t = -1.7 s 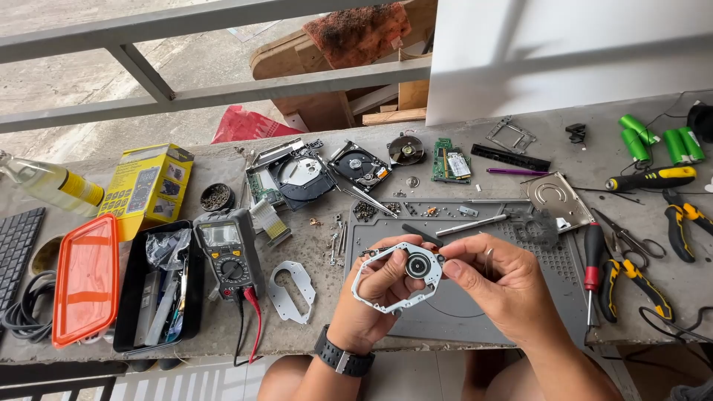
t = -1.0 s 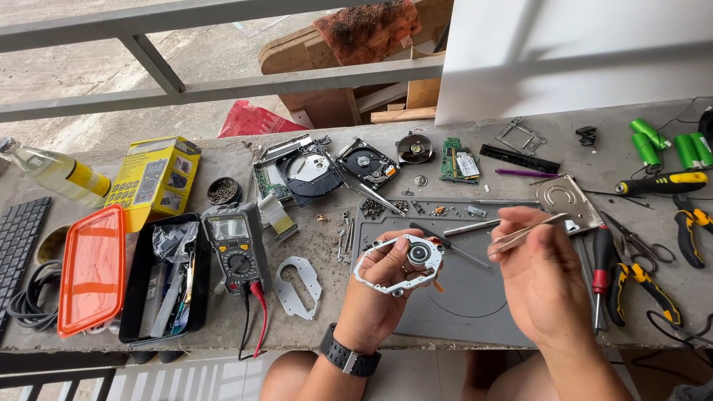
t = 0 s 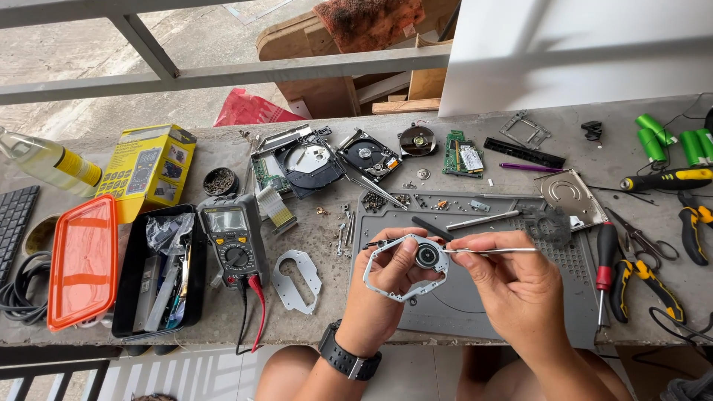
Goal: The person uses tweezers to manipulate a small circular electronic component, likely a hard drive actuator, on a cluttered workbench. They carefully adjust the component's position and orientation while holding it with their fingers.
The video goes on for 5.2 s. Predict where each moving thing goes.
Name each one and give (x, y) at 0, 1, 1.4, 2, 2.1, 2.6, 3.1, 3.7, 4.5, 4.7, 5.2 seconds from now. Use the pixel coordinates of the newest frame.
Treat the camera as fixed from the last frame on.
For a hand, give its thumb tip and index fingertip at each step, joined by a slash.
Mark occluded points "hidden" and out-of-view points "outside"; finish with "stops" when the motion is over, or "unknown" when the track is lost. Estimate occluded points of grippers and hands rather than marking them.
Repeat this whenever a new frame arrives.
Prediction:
silver metal bracket frame: (401, 268) (402, 273) (400, 274) (398, 270) (401, 269) (397, 267) (404, 273) (405, 279) (401, 269) (394, 264) (415, 247)
metal tweezers: (492, 251) (486, 261) (486, 269) (524, 253) (531, 253) (523, 248) (506, 245) (503, 251) (540, 250) (497, 275) (499, 258)
left hand: (414, 242)/(425, 236) (416, 247)/(424, 237) (416, 248)/(426, 239) (414, 242)/(430, 241) (416, 244)/(432, 241) (413, 243)/(429, 242) (421, 247)/(436, 244) (424, 252)/(439, 249) (418, 247)/(425, 226) (414, 245)/(417, 243) (422, 250)/(443, 243)
right hand: (462, 258)/(471, 249) (455, 260)/(466, 254) (456, 263)/(468, 261) (492, 254)/(503, 246) (497, 253)/(504, 248) (520, 250)/(481, 237) (483, 254)/(490, 241) (476, 260)/(481, 252) (516, 255)/(505, 255) (457, 267)/(448, 249) (462, 242)/(457, 237)

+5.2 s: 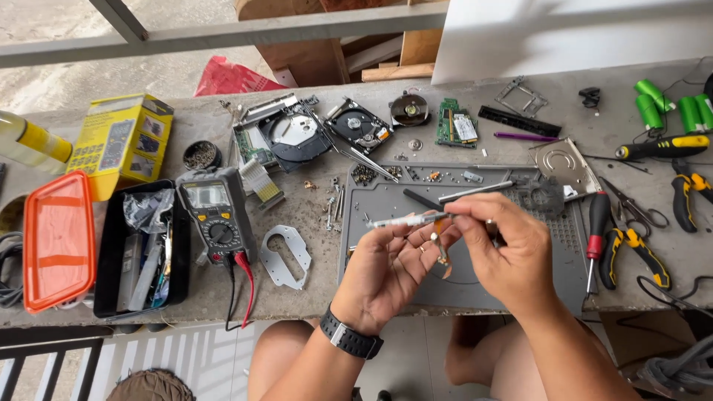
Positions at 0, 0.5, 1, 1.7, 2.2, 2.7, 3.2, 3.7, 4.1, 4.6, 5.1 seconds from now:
silver metal bracket frame: (407, 221) (433, 225) (428, 247) (419, 231) (414, 229) (411, 232) (406, 226) (419, 241) (401, 247) (434, 273) (426, 286)
round spindle motor with orange ribbon cable: (429, 221) (457, 212) (434, 232) (424, 225) (415, 225) (411, 230) (406, 223) (404, 216) (390, 222) (429, 245) (427, 261)
metal tweezers: (492, 229) (492, 221) (492, 213) (487, 224) (451, 241) (440, 261) (438, 284) (500, 228) (470, 239) (452, 239) (435, 239)
small black precision screwdriver: (427, 202) (427, 202) (427, 202) (427, 202) (427, 202) (427, 202) (427, 202) (427, 202) (427, 202) (434, 206) (464, 226)
thin black plastic strip: hidden (442, 251) (443, 269) (436, 248) hidden hidden hidden (442, 239) (423, 252) (458, 283) (447, 299)
left hand: (414, 224)/(435, 216) (403, 211)/(428, 207) (445, 247)/(439, 212) (440, 229)/(432, 212) (427, 225)/(426, 214) (422, 230)/(419, 214) (417, 239)/(408, 215) (395, 213)/(407, 197) (382, 217)/(395, 202) (423, 236)/(438, 231) (421, 253)/(433, 254)
right hand: (455, 214)/(449, 209) (485, 203)/(475, 197) (463, 216)/(452, 212) (445, 217)/(448, 214) (444, 221)/(446, 217) (435, 230)/(435, 222) (440, 244)/(423, 225) (467, 218)/(470, 197) (470, 242)/(462, 235) (438, 217)/(434, 204) (472, 241)/(521, 185)

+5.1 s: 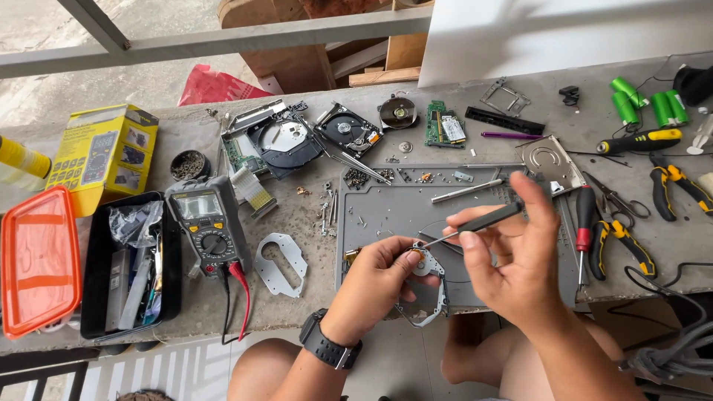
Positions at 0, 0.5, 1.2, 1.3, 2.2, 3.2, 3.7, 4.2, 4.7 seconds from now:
small black precision screwdriver: (479, 223) (461, 227) (448, 234) (442, 240) (446, 246) (458, 229) (449, 235) (448, 233) (474, 196)
right hand: (467, 240)/(513, 182) (456, 240)/(474, 196) (448, 244)/(461, 208) (438, 246)/(447, 222) (452, 249)/(435, 230) (434, 242)/(437, 229) (424, 246)/(432, 240) (428, 248)/(427, 234) (444, 218)/(448, 205)

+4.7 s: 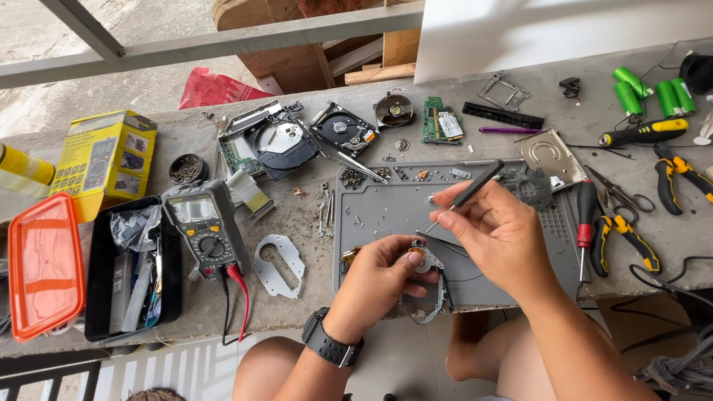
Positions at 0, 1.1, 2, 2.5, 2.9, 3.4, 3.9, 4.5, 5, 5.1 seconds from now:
silver metal bracket frame: (424, 285) (419, 276) (425, 277) (423, 277) (414, 270) (363, 237) (309, 216) (309, 229) (386, 243) (386, 243)
round spindle motor with orange ribbon cable: (422, 260) (418, 247) (421, 253) (420, 251) (410, 246) (355, 212) (292, 192) (312, 208) (394, 214) (402, 215)
metal tweezers: (443, 242) (458, 210) (456, 230) (448, 229) (447, 200) (452, 225) hidden hidden hidden hidden
small black precision screwdriver: (468, 194) (437, 215) stops
thin black plastic strip: (448, 293) (444, 278) (444, 308) stops
left hand: (418, 254)/(428, 245) (408, 247)/(413, 224) (409, 247)/(410, 244) (409, 246)/(408, 243) (398, 241)/(394, 236) (342, 211)/(336, 203) (275, 199)/(266, 195) (299, 210)/(291, 204) (375, 212)/(380, 204) (365, 208)/(382, 202)
right hand: (441, 216)/(444, 202) (464, 222)/(456, 208) (453, 232)/(450, 227) (446, 231)/(445, 225) (449, 201)/(447, 200) (454, 232)/(451, 218) (413, 235)/(420, 238) (364, 194)/(360, 197) (401, 219)/(394, 206) (410, 217)/(400, 204)

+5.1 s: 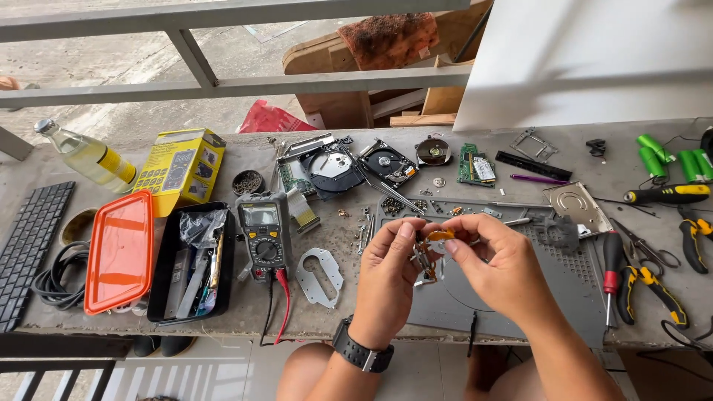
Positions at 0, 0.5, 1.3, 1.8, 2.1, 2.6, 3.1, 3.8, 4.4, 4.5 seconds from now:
silver metal bracket frame: (424, 263) (435, 237) (461, 261) (462, 258) (458, 257) (454, 257) (455, 261) (451, 279) stops
round spindle motor with orange ribbon cable: (440, 239) (483, 231) (522, 220) (533, 219) (540, 217) (537, 217) (523, 220) (481, 220) (431, 233) (425, 234)
left hand: (409, 229)/(423, 226) (410, 229)/(408, 223) (428, 241)/(432, 230) (427, 240)/(431, 229) (428, 239)/(430, 227) (425, 238)/(426, 226) (438, 250)/(436, 228) (450, 245)/(455, 235) (412, 245)/(417, 231) (409, 247)/(412, 235)
right hand: (448, 242)/(439, 230) (491, 235)/(486, 226) (537, 226)/(537, 212) (550, 224)/(552, 210) (553, 223)/(555, 209) (553, 223)/(556, 209) (539, 224)/(537, 213) (499, 232)/(500, 221) (441, 251)/(440, 240) (434, 249)/(435, 243)

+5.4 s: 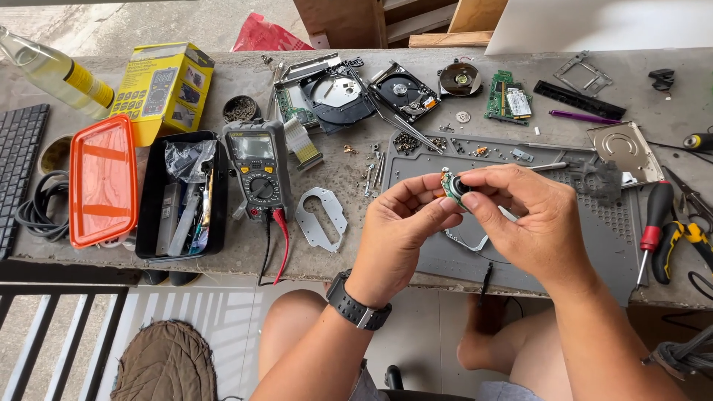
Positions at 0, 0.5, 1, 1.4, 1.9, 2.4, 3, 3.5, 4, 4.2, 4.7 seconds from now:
left hand: (450, 204)/(446, 182) (439, 195)/(446, 187) (444, 195)/(449, 186) (445, 199)/(449, 175) (448, 197)/(451, 176) (448, 196)/(449, 175) (442, 190)/(440, 165) (434, 179)/(435, 165) (447, 171)/(446, 162) (447, 171)/(454, 168) (450, 179)/(454, 163)
right hand: (469, 195)/(465, 181) (469, 187)/(460, 179) (472, 186)/(464, 180) (479, 184)/(471, 174) (481, 182)/(476, 173) (493, 180)/(482, 178) (482, 189)/(464, 165) (469, 207)/(461, 187) (480, 206)/(472, 194) (480, 203)/(472, 181) (482, 197)/(474, 177)

